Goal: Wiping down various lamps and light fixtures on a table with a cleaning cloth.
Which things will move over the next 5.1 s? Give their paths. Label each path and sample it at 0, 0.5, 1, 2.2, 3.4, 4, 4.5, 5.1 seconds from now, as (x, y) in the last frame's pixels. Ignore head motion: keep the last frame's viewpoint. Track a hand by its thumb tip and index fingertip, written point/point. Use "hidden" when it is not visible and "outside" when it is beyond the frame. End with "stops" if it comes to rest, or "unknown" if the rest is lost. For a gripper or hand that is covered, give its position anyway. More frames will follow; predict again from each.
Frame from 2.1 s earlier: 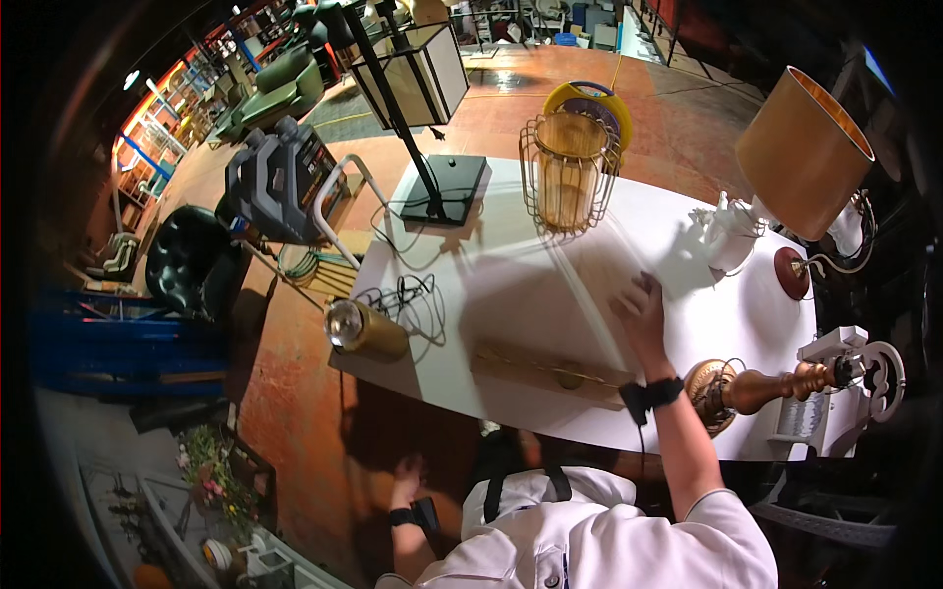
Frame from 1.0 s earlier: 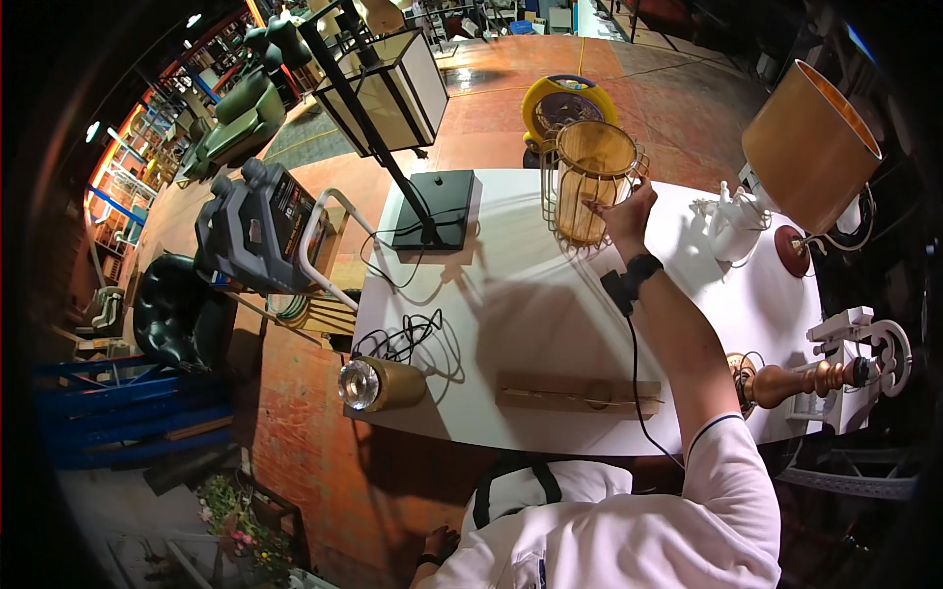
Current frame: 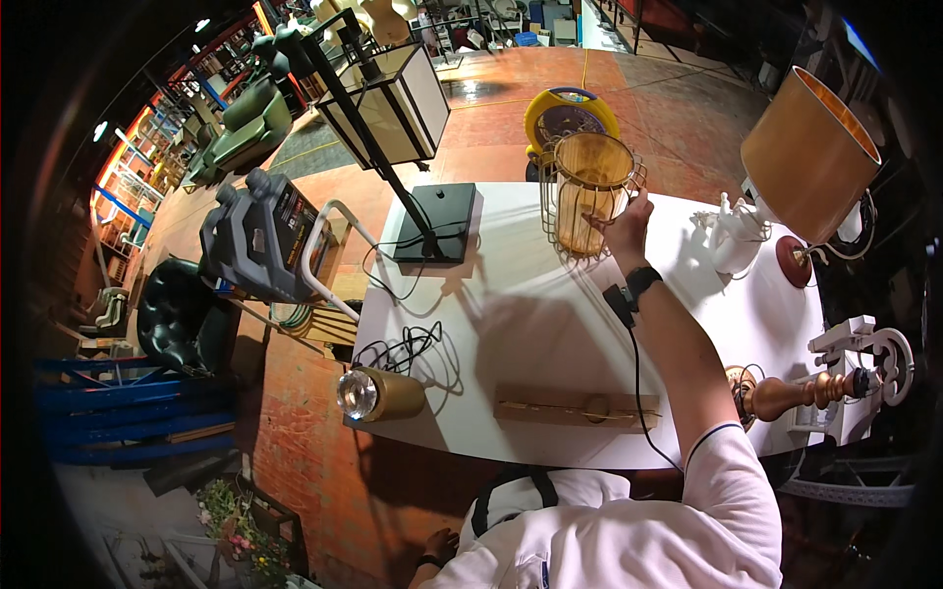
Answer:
left hand: (447, 529)/(450, 528) (440, 498)/(442, 496) (489, 409)/(484, 383) (488, 408)/(490, 397) (435, 490)/(434, 485) (437, 488)/(435, 483) (416, 465)/(399, 460) (418, 393)/(390, 385)
right hand: (586, 216)/(638, 189) (626, 233)/(662, 209) (669, 420)/(669, 405) (694, 396)/(695, 384) (653, 200)/(641, 191) (628, 208)/(644, 196) (609, 227)/(650, 196) (643, 481)/(641, 480)

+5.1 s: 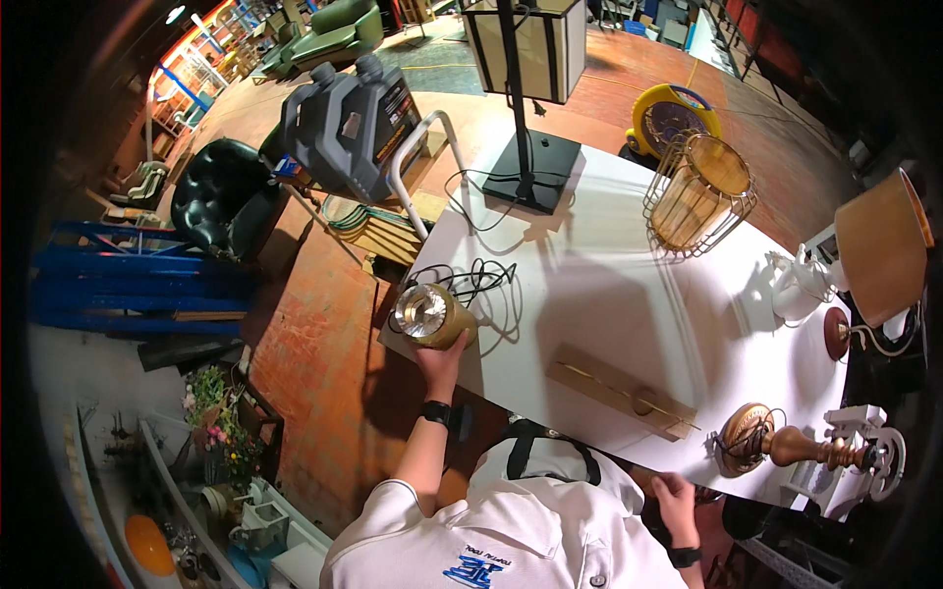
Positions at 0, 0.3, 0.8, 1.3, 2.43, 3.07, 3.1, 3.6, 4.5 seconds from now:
left hand: (464, 332)/(435, 316) (468, 328)/(419, 322) (445, 338)/(371, 326) (444, 318)/(401, 297) (459, 334)/(382, 316) (456, 334)/(395, 317) (456, 334)/(394, 318) (451, 338)/(399, 315) (459, 335)/(401, 324)
right hand: (655, 481)/(653, 480) (639, 535)/(639, 534) (641, 526)/(635, 524) (638, 518)/(633, 519) (642, 513)/(637, 517) (646, 511)/(641, 513) (646, 510)/(641, 512) (637, 513)/(634, 512) (636, 507)/(633, 508)

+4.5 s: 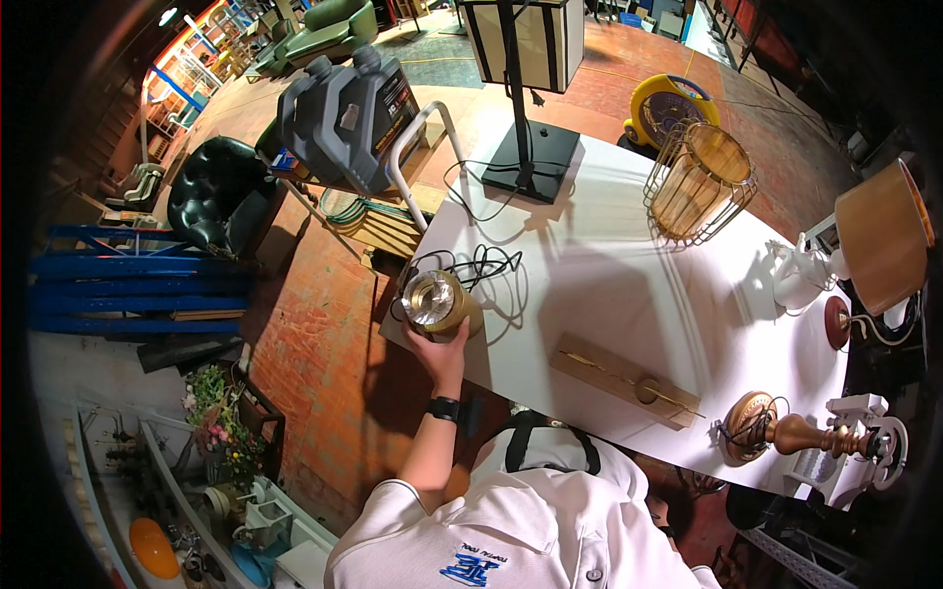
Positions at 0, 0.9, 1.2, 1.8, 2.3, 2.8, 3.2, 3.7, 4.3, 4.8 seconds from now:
long wooden fixture with brass rod: (626, 381) (626, 381) (626, 381) (626, 381) (622, 378) (617, 375) (620, 372) (614, 376) stops
left hand: (468, 321)/(409, 311) (473, 316)/(413, 308) (471, 320)/(413, 313) (524, 375)/(518, 357) (555, 355)/(557, 344) (551, 348)/(551, 342) (558, 346)/(556, 342) (549, 342)/(551, 342) stops
right hand: (642, 499)/(639, 500) (651, 491)/(647, 492) (645, 493)/(646, 492) (644, 497)/(639, 498) (689, 426)/(692, 416) (686, 412)/(687, 406) (688, 410)/(691, 404) (708, 442)/(723, 446) (721, 449)/(756, 458) (726, 447)/(754, 453)

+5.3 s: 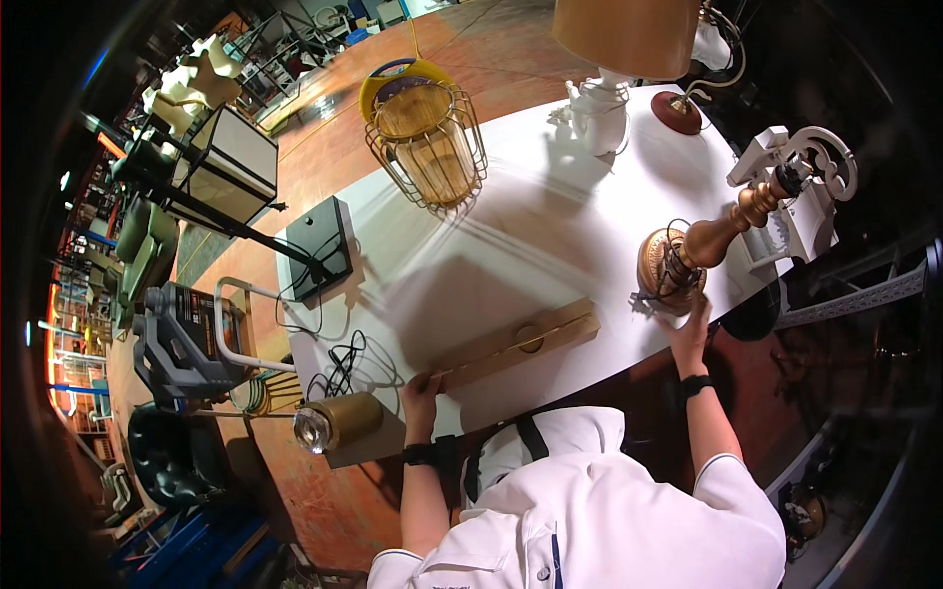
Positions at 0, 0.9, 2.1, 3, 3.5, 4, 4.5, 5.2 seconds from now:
left hand: (436, 376)/(440, 375) (438, 363)/(441, 361) (437, 361)/(441, 360) (438, 360)/(441, 361) (426, 380)/(432, 380) (433, 399)/(433, 393) (445, 392)/(439, 379) (445, 393)/(439, 379)
right hand: (663, 315)/(694, 288) (592, 310)/(588, 307) (591, 310)/(588, 307) (591, 312)/(589, 304) (628, 341)/(627, 342) (633, 354)/(634, 352) (606, 346)/(610, 316) (603, 345)/(608, 316)

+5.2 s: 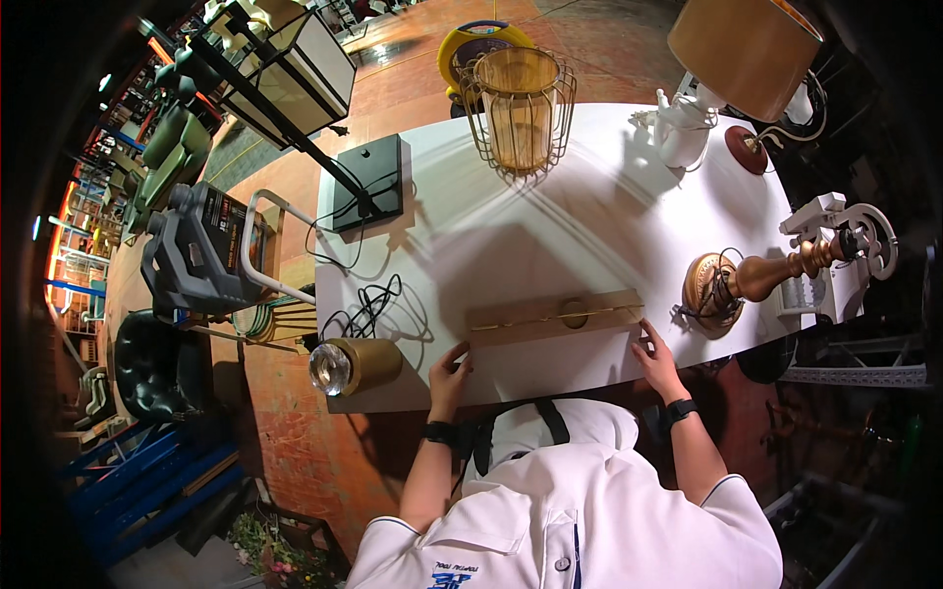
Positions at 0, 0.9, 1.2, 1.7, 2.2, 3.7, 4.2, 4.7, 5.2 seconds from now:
left hand: (469, 359)/(465, 344) (470, 360)/(465, 344) (469, 360)/(465, 344) (469, 359)/(464, 344) (455, 370)/(456, 368) (421, 452)/(414, 447) (421, 506)/(423, 505) (434, 509)/(437, 503) (510, 510)/(512, 506)
right hand: (634, 348)/(644, 321) (634, 347)/(644, 317) (633, 347)/(643, 319) (648, 346)/(653, 326) (673, 377)/(672, 384) (653, 473)/(660, 462) (620, 562)/(630, 559) (627, 570)/(637, 563) (639, 569)/(657, 559)

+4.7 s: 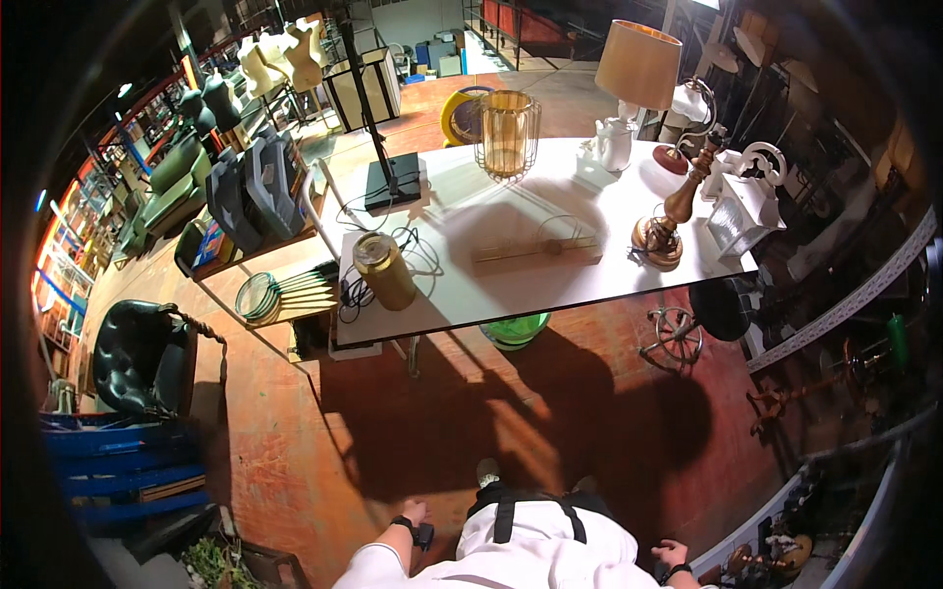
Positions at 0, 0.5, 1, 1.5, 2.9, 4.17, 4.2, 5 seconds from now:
left hand: (425, 505)/(428, 500) (511, 487)/(513, 485) (547, 475)/(546, 481) (695, 352)/(695, 350) (713, 278)/(707, 280) (693, 347)/(686, 349) (690, 352)/(683, 355) (714, 395)/(709, 395)
right hand: (652, 551)/(660, 543) (661, 567)/(677, 556) (731, 504)/(733, 499) (762, 477)/(762, 476) (721, 247)/(709, 233) (777, 304)/(775, 300) (780, 310)/(778, 306) (767, 288)/(767, 293)

